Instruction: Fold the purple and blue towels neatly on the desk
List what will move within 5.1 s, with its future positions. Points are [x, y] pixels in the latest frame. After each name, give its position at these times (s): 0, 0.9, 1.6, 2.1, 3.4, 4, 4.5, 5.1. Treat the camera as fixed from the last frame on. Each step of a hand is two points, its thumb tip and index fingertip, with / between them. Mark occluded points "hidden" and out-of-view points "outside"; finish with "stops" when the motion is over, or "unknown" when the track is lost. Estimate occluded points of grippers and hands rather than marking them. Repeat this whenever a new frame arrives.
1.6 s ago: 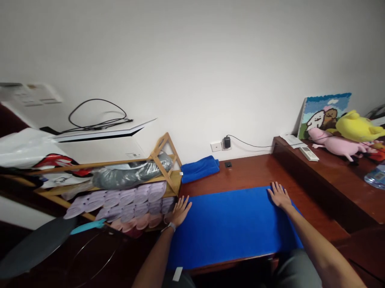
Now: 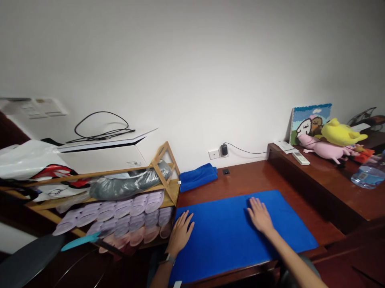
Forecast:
blue towel with white tag: [236, 233] [236, 233] [239, 223] [243, 228] [195, 249] [196, 256] [196, 241] [240, 284]
left hand: [192, 222]/[193, 213] [192, 216]/[190, 206] [286, 244]/[282, 240] unknown
right hand: [248, 209]/[251, 199] [272, 196]/[274, 188] [277, 191]/[276, 190] [280, 189]/[279, 190] [180, 216]/[175, 216] [192, 201]/[190, 200] [234, 183]/[229, 181] [286, 198]/[277, 189]

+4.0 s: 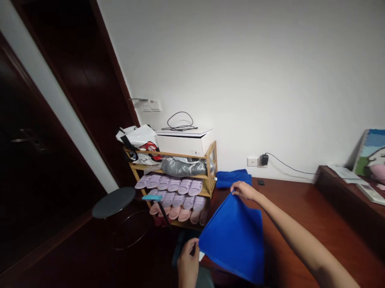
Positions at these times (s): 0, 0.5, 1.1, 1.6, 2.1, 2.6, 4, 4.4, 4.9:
blue towel with white tag: [236, 238] [253, 215] [307, 256] [309, 246] [262, 232] [259, 231] stops
left hand: [197, 243]/[199, 241] [214, 206]/[210, 205] [238, 217]/[231, 213] [256, 228]/[255, 228] [226, 241]/[228, 241] [223, 250]/[227, 249] [239, 209]/[235, 200] [244, 208]/[242, 199] [248, 211]/[244, 202]
right hand: [233, 193]/[230, 192] [288, 185]/[280, 183] [356, 212]/[341, 203] [322, 189]/[315, 186] [261, 224]/[257, 217] [277, 250]/[279, 234] [270, 215]/[273, 208] [268, 213]/[270, 205] [265, 214]/[270, 207]

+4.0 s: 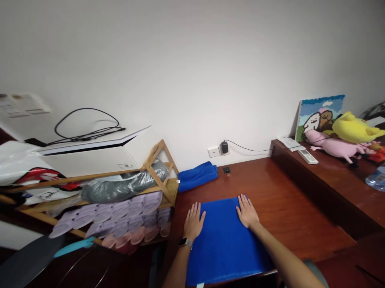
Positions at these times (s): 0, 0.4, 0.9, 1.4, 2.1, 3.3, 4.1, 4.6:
left hand: [206, 212]/[202, 203] [210, 210]/[208, 200] [215, 211]/[211, 201] [207, 210]/[203, 201] [210, 209]/[205, 200] [206, 240]/[200, 226] [206, 249]/[198, 232] [220, 222]/[218, 213]
right hand: [236, 207]/[239, 196] [234, 206]/[236, 195] [232, 208]/[236, 197] [238, 204]/[240, 195] [239, 204]/[241, 194] [239, 231]/[241, 216] [246, 235]/[249, 220] [236, 207]/[238, 197]

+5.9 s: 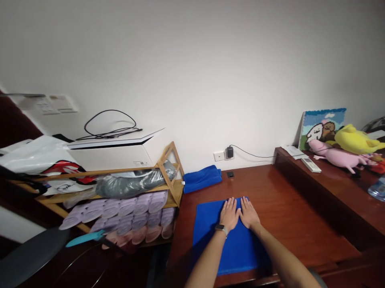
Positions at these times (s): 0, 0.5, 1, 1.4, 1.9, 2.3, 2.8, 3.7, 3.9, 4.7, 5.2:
left hand: [238, 209]/[235, 200] [210, 211]/[206, 202] [228, 225]/[226, 212] [206, 231]/[202, 219] [233, 245]/[230, 227] [208, 246]/[202, 229] [235, 243]/[232, 225] [237, 212]/[235, 201] [234, 210]/[231, 201] [235, 214]/[233, 203] [204, 219]/[200, 209]
right hand: [239, 209]/[241, 199] [238, 208]/[242, 199] [238, 219]/[240, 208] [238, 224]/[241, 212] [236, 239]/[235, 224] [247, 236]/[248, 222] [244, 239]/[245, 225] [239, 207]/[242, 198] stops

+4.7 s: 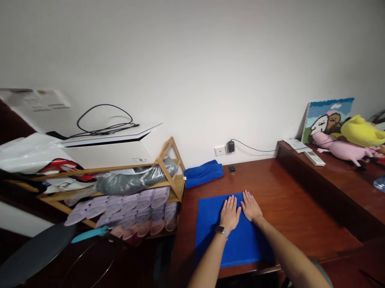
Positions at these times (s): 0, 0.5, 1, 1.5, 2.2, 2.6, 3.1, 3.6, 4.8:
blue towel with white tag: [229, 229] [229, 229] [229, 229] [229, 229] [243, 227] [260, 217] [265, 192] hidden [267, 176]
blue towel with white tag: [203, 173] [203, 173] [203, 173] [203, 173] [203, 173] [203, 173] [203, 173] [203, 173] [204, 188]
left hand: [237, 209]/[234, 198] [205, 213]/[202, 204] [228, 235]/[224, 219] [212, 235]/[206, 221] [192, 230]/[190, 218] [200, 218]/[198, 208] [199, 218]/[197, 209] stops
right hand: [241, 202]/[244, 193] [241, 201]/[243, 192] [240, 234]/[241, 218] [247, 229]/[249, 215] [253, 230]/[253, 216] [256, 223]/[257, 209] [255, 201]/[258, 191] unknown

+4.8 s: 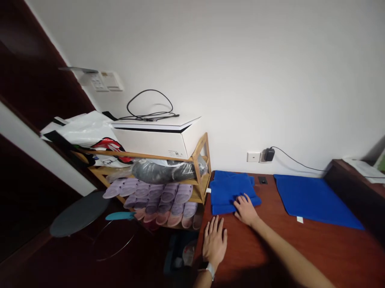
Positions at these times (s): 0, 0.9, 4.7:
blue towel with white tag: [233, 193] [267, 285] outside
left hand: [224, 230]/[223, 218] [265, 273]/[268, 268] unknown
right hand: [235, 211]/[233, 202] [290, 264]/[284, 250] outside/[344, 274]

